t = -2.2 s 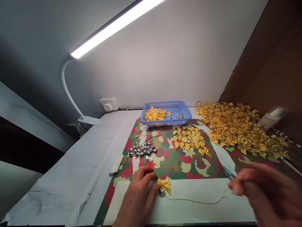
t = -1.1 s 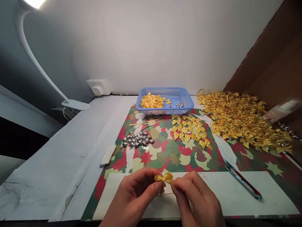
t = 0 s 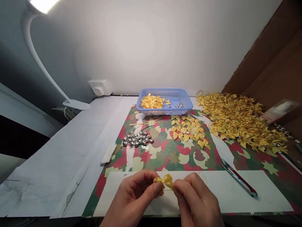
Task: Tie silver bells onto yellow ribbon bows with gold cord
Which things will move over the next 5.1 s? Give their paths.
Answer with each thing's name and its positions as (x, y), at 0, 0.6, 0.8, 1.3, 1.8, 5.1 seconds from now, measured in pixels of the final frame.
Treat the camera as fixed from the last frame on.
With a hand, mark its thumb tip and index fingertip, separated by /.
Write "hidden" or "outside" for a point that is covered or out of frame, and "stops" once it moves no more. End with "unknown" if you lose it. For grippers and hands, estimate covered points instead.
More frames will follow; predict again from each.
yellow ribbon bow with silver bell: (164, 182) (164, 183) (166, 183) (169, 185) (170, 184) (166, 200)
needle with thin yellow thread: (172, 192) (170, 190) (202, 177) (202, 177) (200, 179) (189, 167)
left hand: (165, 180)/(166, 185) (162, 185)/(165, 186) (159, 187)/(165, 185) (161, 190)/(168, 192) (163, 189)/(171, 191) unknown
right hand: (178, 187)/(173, 192) (179, 187)/(173, 194) (178, 187)/(172, 195) (175, 186)/(169, 193) (173, 185)/(174, 184) (172, 188)/(166, 193)

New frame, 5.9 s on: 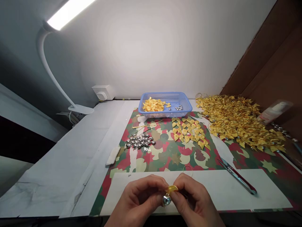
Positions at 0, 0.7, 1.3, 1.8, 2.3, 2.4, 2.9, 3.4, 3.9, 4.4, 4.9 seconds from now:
yellow ribbon bow with silver bell: (169, 194) (171, 210) (172, 200) (168, 198) (173, 206) (176, 203) (170, 190) (167, 179) stops
needle with thin yellow thread: (188, 168) (173, 190) (185, 169) (181, 173) (178, 190) (182, 188) (183, 182) (184, 177) (188, 180) (189, 177) (192, 201)
gold cord piece: hidden hidden hidden hidden hidden hidden hidden hidden hidden (144, 155) (172, 199)
left hand: (168, 192)/(169, 191) (172, 204)/(171, 203) (174, 207)/(175, 203) (170, 197)/(171, 192) (177, 193)/(172, 176) (176, 188)/(172, 177) (168, 181)/(172, 178) (161, 166)/(164, 169) (150, 125)/(149, 121) (151, 128)/(150, 128) (182, 180)/(179, 175)
right hand: (169, 189)/(172, 203) (177, 186)/(173, 197) (173, 189)/(179, 208) (172, 188)/(176, 209) (169, 195)/(166, 197) (172, 190)/(173, 198) (178, 183)/(175, 190) (191, 164)/(181, 160) (193, 169)/(185, 171) (204, 166)/(190, 164) (179, 167)/(179, 179)

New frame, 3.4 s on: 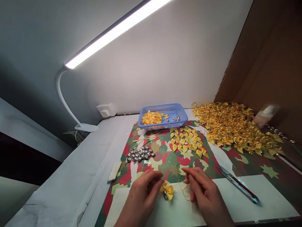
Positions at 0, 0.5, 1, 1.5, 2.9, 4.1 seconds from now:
needle with thin yellow thread: (184, 188) (187, 191) (187, 187) (189, 211) (184, 213) (178, 187)
gold cord piece: hidden hidden (143, 168) (170, 209) (173, 204) (176, 208)
left hand: (162, 178)/(165, 181) (150, 138)/(149, 133) (149, 141)/(148, 142) (178, 190)/(176, 185) (180, 205)/(178, 217) (177, 204)/(178, 221)
right hand: (189, 174)/(180, 171) (191, 179)/(185, 182) (199, 175)/(188, 174) (175, 178)/(177, 190) (184, 200)/(170, 197) (181, 204)/(172, 204)

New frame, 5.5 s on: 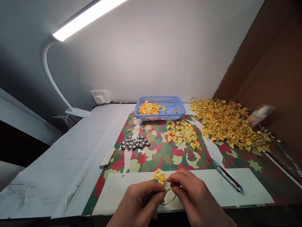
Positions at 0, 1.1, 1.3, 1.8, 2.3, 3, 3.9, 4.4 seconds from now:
yellow ribbon bow with silver bell: (159, 177) (159, 177) (159, 177) (159, 177) (159, 177) (159, 177) (153, 184) (156, 190)
gold cord piece: (168, 199) (166, 197) (164, 196) (164, 198) (161, 195) (151, 197) (146, 198) (154, 205)
left hand: (168, 190)/(169, 202) (162, 190)/(165, 201) (162, 188)/(164, 199) (163, 193)/(165, 201) (161, 189)/(163, 197) (151, 185)/(154, 197) (149, 188)/(150, 199) (153, 193)/(156, 204)
right hand: (176, 189)/(167, 189) (173, 188)/(170, 196) (171, 188)/(169, 198) (169, 188)/(166, 198) (168, 188)/(165, 199) (168, 174)/(166, 180) (166, 185)/(155, 187) (173, 188)/(161, 188)

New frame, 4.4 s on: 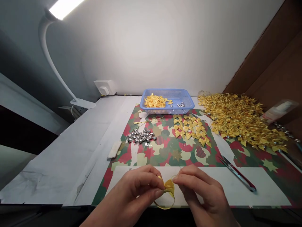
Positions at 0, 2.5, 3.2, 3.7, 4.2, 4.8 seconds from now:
yellow ribbon bow with silver bell: (168, 187) (166, 187) (163, 188) (162, 178) (168, 179) (167, 175)
needle with thin yellow thread: (174, 178) (172, 177) (173, 186) (163, 192) (168, 189) (171, 193)
gold cord piece: (165, 201) (162, 199) (160, 201) (160, 190) (162, 193) (164, 188)
left hand: (164, 188)/(167, 199) (163, 188)/(162, 196) (159, 186)/(160, 195) (159, 180)/(159, 182) (165, 182)/(160, 183) (165, 176)/(158, 177)
right hand: (184, 184)/(173, 185) (174, 190)/(169, 198) (179, 178)/(169, 176) (163, 203)/(156, 214) (175, 192)/(166, 194) (177, 186)/(170, 187)

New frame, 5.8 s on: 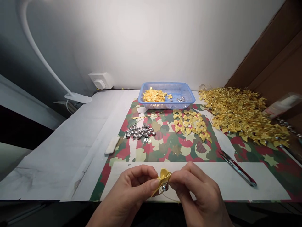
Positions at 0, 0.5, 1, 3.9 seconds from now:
yellow ribbon bow with silver bell: (164, 179) (164, 186) (163, 190) (151, 171)
needle with thin yellow thread: (170, 199) (171, 205) (171, 203) (135, 221)
gold cord piece: (159, 187) (160, 193) (159, 197) (153, 187)
left hand: (165, 179)/(157, 179) (164, 186)/(158, 186) (166, 189)/(160, 190) (150, 175)/(150, 178)
right hand: (176, 179)/(169, 189) (179, 184)/(170, 192) (174, 187)/(166, 194) (168, 185)/(158, 189)

